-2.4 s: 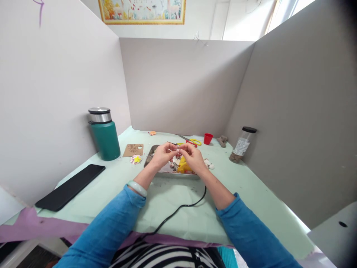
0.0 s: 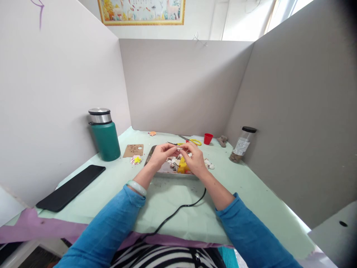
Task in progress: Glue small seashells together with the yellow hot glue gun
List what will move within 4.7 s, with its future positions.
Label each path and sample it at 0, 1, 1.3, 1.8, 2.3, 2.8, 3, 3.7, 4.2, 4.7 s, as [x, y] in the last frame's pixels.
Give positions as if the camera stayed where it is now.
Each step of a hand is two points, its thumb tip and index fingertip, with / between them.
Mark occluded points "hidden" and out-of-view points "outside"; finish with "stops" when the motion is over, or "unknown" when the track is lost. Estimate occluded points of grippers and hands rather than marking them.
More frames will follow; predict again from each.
yellow hot glue gun: [184, 166] [185, 165] [190, 154] [194, 143] [192, 145] [190, 146] [190, 146] [188, 148] stops
red-speckled white seashell piece: [177, 148] [173, 145] [171, 145] [169, 144] [168, 141] [168, 142] stops
left hand: [178, 148]/[179, 149] [172, 144]/[173, 145] [171, 143]/[172, 145] [170, 143]/[171, 143] [169, 143]/[170, 141] [168, 143]/[171, 141] [168, 142]/[170, 142] stops
right hand: [182, 150]/[179, 149] [187, 170]/[191, 165] [188, 157]/[190, 154] [190, 153]/[190, 153] [187, 155]/[186, 153] [185, 157]/[185, 156] stops

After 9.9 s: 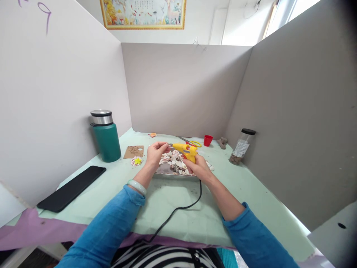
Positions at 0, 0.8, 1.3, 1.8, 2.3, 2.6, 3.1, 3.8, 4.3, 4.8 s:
yellow hot glue gun: [187, 150] [188, 150] [188, 150] [188, 150] [187, 150] [188, 150] [182, 165] [184, 168] stops
red-speckled white seashell piece: [168, 145] [169, 145] [168, 145] [168, 145] [168, 145] [167, 144] [173, 147] [180, 153] [183, 156] [182, 158]
left hand: [169, 144]/[168, 145] [170, 144]/[168, 145] [169, 144]/[167, 144] [169, 144]/[168, 144] [169, 144]/[168, 144] [168, 143]/[166, 143] [173, 146]/[172, 146] [180, 154]/[181, 153] [181, 157]/[183, 155] [182, 160]/[184, 156]
right hand: [184, 159]/[183, 158] [184, 159]/[183, 157] [184, 159]/[183, 158] [184, 159]/[183, 157] [184, 159]/[183, 158] [185, 158]/[184, 157] [182, 166]/[186, 167] [187, 154]/[186, 158] [186, 158]/[185, 159] [185, 159]/[185, 161]

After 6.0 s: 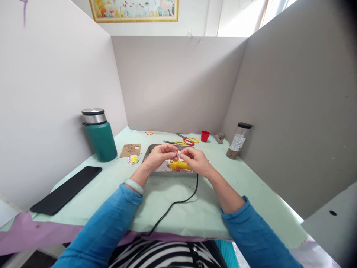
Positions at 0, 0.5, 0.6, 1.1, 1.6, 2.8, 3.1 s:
red-speckled white seashell piece: [178, 154] [178, 154] [178, 154] [178, 154] [177, 150] [177, 141] [177, 133]
left hand: [176, 155]/[177, 151] [176, 155]/[177, 151] [176, 155]/[177, 151] [176, 154]/[177, 151] [174, 149]/[176, 145] [178, 141]/[176, 140] [176, 134]/[175, 133]
right hand: [182, 155]/[181, 158] [181, 156]/[181, 158] [181, 155]/[181, 158] [181, 155]/[181, 158] [181, 153]/[180, 152] [180, 140]/[180, 143] [180, 134]/[181, 135]

